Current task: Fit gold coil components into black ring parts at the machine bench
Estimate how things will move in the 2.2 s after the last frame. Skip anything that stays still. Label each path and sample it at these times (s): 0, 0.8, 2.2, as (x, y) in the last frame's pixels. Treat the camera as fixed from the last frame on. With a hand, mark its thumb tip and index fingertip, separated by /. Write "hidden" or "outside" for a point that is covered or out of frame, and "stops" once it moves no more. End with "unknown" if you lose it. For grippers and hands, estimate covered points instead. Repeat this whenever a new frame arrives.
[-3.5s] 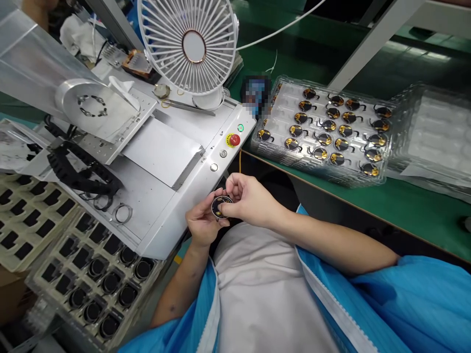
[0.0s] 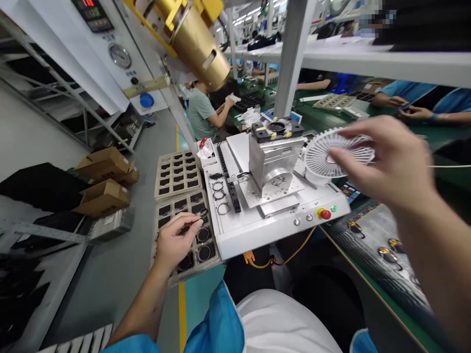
empty black ring: (277, 126) (326, 125) (311, 260)
empty black ring: (188, 227) (267, 129) (265, 110)
left hand: (197, 223)/(199, 222) (277, 124)/(276, 131) (311, 266)/(307, 246)
right hand: (323, 150)/(325, 134) (322, 131)/(325, 123) (308, 282)/(314, 240)

